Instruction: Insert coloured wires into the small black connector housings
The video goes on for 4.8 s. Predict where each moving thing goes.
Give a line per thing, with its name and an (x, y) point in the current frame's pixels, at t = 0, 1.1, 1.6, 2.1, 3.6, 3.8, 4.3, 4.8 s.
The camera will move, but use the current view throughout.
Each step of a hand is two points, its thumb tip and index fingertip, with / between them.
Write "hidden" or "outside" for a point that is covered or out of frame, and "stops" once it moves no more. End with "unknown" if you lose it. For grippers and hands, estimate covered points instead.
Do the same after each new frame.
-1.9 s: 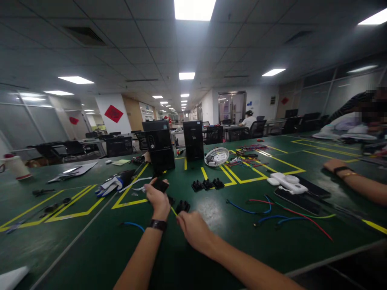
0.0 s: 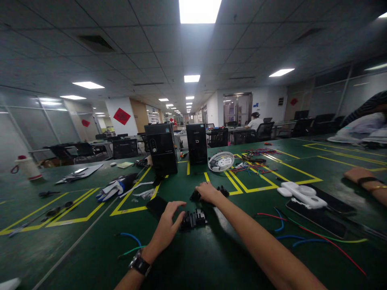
black connector housing: (196, 195) (203, 217) (209, 209) (189, 199) (188, 199) (185, 204) (137, 184) (201, 212)
blue wire: (281, 222) (281, 222) (239, 212) (204, 209) (205, 216) (198, 218) (178, 214) (126, 254)
left hand: (184, 211)/(187, 204) (199, 202)/(206, 201) (204, 201)/(208, 200) (182, 192)/(184, 190) (194, 197)/(187, 186) (182, 194)/(187, 193) (118, 178)/(129, 176) (191, 192)/(195, 192)
right hand: (201, 198)/(197, 191) (208, 227)/(208, 219) (251, 219)/(251, 220) (213, 215)/(207, 209) (215, 226)/(209, 220) (212, 221)/(210, 220) (186, 227)/(181, 222) (202, 220)/(197, 199)

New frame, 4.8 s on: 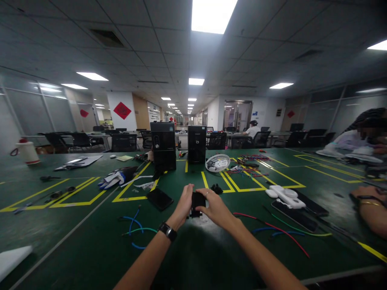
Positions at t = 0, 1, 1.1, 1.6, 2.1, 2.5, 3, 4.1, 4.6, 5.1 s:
black connector housing: (198, 201) (208, 207) stops
black connector housing: (208, 190) (208, 182) (200, 187) (193, 196) (186, 192) (189, 192) (190, 192) (185, 190) (160, 196) (97, 180)
red wire: (276, 226) (276, 226) (276, 226) (286, 234) (230, 211) (226, 215) (227, 217) (229, 223) (206, 230) (198, 236)
left hand: (191, 183)/(194, 185) (191, 189)/(191, 185) (192, 190)/(192, 186) (191, 194)/(195, 193) (184, 189)/(184, 185) (189, 190)/(188, 185) (193, 193)/(189, 185) (179, 183)/(184, 184) (157, 187)/(152, 170) (82, 168)/(74, 150)
right hand: (198, 208)/(196, 190) (206, 189)/(205, 178) (200, 192)/(198, 179) (240, 216)/(237, 215) (200, 197)/(197, 203) (198, 199)/(195, 206) (198, 200)/(194, 209) (194, 204)/(192, 213) (172, 209)/(168, 216) (158, 225)/(153, 233)

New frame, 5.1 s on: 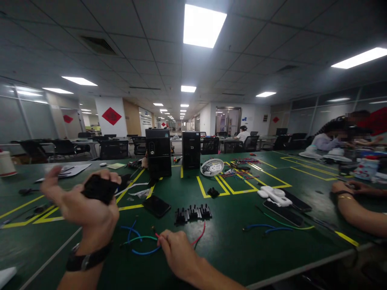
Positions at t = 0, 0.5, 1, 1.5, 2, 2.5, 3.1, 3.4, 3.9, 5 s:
black connector housing: (100, 188) (178, 207) (220, 208) (216, 211) stops
black connector housing: (213, 193) (213, 193) (213, 193) (213, 190) (198, 193) (198, 205) (188, 195) (188, 196) (189, 198) (188, 200)
red wire: (197, 239) (132, 235) stops
yellow-green wire: (287, 225) (287, 225) (287, 225) (287, 225) (287, 225) (298, 227) (196, 196) (195, 198) (195, 200) (195, 202)
left hand: (86, 177)/(77, 160) (169, 190)/(170, 186) (190, 192)/(189, 189) (192, 196)/(193, 191) (191, 191)/(193, 190) (192, 195)/(200, 195) (181, 187)/(184, 186) (183, 189)/(186, 187) (183, 190)/(187, 188) (186, 191)/(187, 189)
right hand: (159, 231)/(153, 240) (178, 222)/(178, 193) (222, 217)/(219, 202) (212, 194)/(211, 188) (200, 198)/(199, 185) (258, 209)/(259, 207) (201, 196)/(198, 192) (198, 199)/(193, 197) (197, 202)/(193, 198) (195, 204)/(190, 200)

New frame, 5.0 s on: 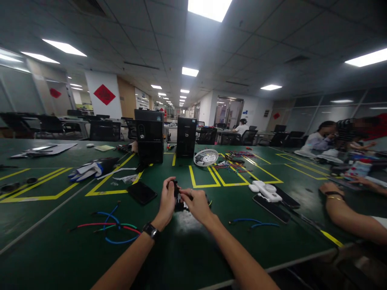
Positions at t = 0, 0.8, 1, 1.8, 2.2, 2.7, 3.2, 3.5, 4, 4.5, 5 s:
black connector housing: (171, 204) (171, 204) (171, 204) (171, 204) (171, 204) (167, 205) (196, 193) (207, 188) (174, 194) (173, 190) (176, 191)
black connector housing: (184, 203) (184, 203) (184, 203) (184, 203) (184, 203) (180, 204) (203, 192) (214, 187) stops
black connector housing: (196, 202) (196, 202) (196, 202) (196, 202) (194, 203) (192, 203) (212, 192) (223, 186) stops
black connector housing: (205, 203) (205, 203) (205, 203) (205, 203) (204, 203) (204, 203) (220, 190) (230, 184) stops
black connector housing: (175, 190) (168, 181) (161, 192) (116, 211) (194, 207) (215, 200) (226, 186) (237, 182) stops
yellow-green wire: (182, 193) (181, 186) (171, 195) (133, 230) (144, 233) stops
blue wire: (245, 220) (245, 220) (245, 220) (245, 220) (245, 220) (245, 220) (245, 220) (237, 221) (189, 188) (187, 194) (186, 200)
left hand: (173, 181)/(176, 179) (168, 178)/(164, 169) (161, 184)/(159, 175) (94, 203)/(103, 194) (187, 203)/(190, 196) (168, 212)/(172, 193) (197, 198)/(195, 188) (211, 192)/(207, 185) (185, 197)/(176, 185) (182, 198)/(175, 179) (183, 198)/(177, 179)
right hand: (183, 195)/(178, 191) (185, 192)/(181, 190) (178, 201)/(175, 199) (145, 216)/(139, 213) (189, 219)/(184, 197) (214, 203)/(210, 190) (230, 185)/(226, 180) (243, 222)/(237, 216) (193, 190)/(191, 190) (189, 197)/(189, 197) (187, 200)/(187, 200)

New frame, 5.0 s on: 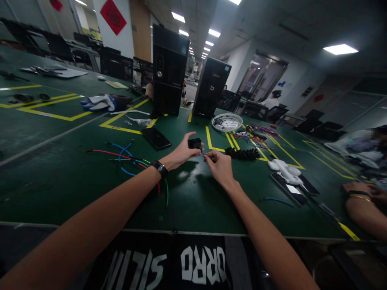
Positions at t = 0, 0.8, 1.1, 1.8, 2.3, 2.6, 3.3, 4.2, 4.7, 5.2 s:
black connector housing: (195, 144) (194, 143) (173, 125) (195, 142) (189, 144) stops
black connector housing: (230, 152) (230, 152) (230, 152) (230, 152) (228, 150) (227, 149) (224, 146) (204, 153) (201, 150) (204, 148)
blue wire: (205, 155) (197, 156) (189, 157) hidden hidden hidden hidden hidden hidden hidden
blue wire: (278, 201) (278, 201) (278, 201) (278, 201) (278, 201) (278, 201) (278, 201) (250, 183) (219, 146) (213, 149)
left hand: (202, 152)/(197, 133) (193, 132)/(197, 133) (159, 116)/(170, 117) (187, 132)/(183, 125) (184, 150)/(186, 143) (177, 152)/(185, 148) (179, 155)/(183, 147) (204, 143)/(206, 147) (198, 140)/(202, 143) (199, 140)/(202, 143)
right hand: (205, 156)/(205, 157) (201, 155)/(197, 163) (197, 156)/(194, 165) (196, 147)/(194, 135) (231, 153)/(231, 146) (232, 153)/(224, 147) (223, 148)/(223, 145) (258, 184)/(254, 185) (225, 148)/(220, 151) (217, 155)/(211, 149)

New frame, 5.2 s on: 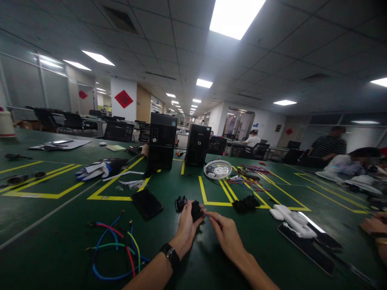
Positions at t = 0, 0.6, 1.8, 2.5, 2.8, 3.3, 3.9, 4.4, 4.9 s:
black connector housing: (196, 210) (197, 211) (199, 213) (182, 198) (196, 211) (192, 202) stops
black connector housing: (238, 207) (238, 207) (238, 207) (238, 207) (238, 207) (238, 207) (217, 204) (101, 182) (95, 202)
blue wire: (96, 258) (96, 258) (96, 258) (96, 258) (96, 258) (96, 258) (96, 258) (96, 258) (135, 266)
red wire: (124, 239) (124, 239) (124, 239) (124, 239) (124, 239) (124, 239) (124, 239) (124, 239) (148, 251)
yellow-green wire: (137, 248) (137, 248) (137, 248) (137, 248) (137, 248) (137, 248) (137, 248) (137, 248) outside
blue wire: (205, 212) (205, 212) (205, 219) (190, 210) hidden hidden hidden hidden hidden
left hand: (190, 201)/(194, 202) (193, 202)/(195, 202) (197, 201)/(199, 201) (174, 183)/(177, 181) (190, 198)/(190, 197) (177, 196)/(174, 188) (190, 200)/(191, 200) (93, 175)/(103, 170) (91, 187)/(101, 181)
right hand: (211, 218)/(203, 211) (211, 220)/(203, 210) (209, 224)/(200, 218) (190, 219)/(187, 206) (197, 221)/(196, 200) (199, 203)/(199, 189) (213, 206)/(211, 198) (115, 245)/(131, 219) (164, 264)/(155, 261)

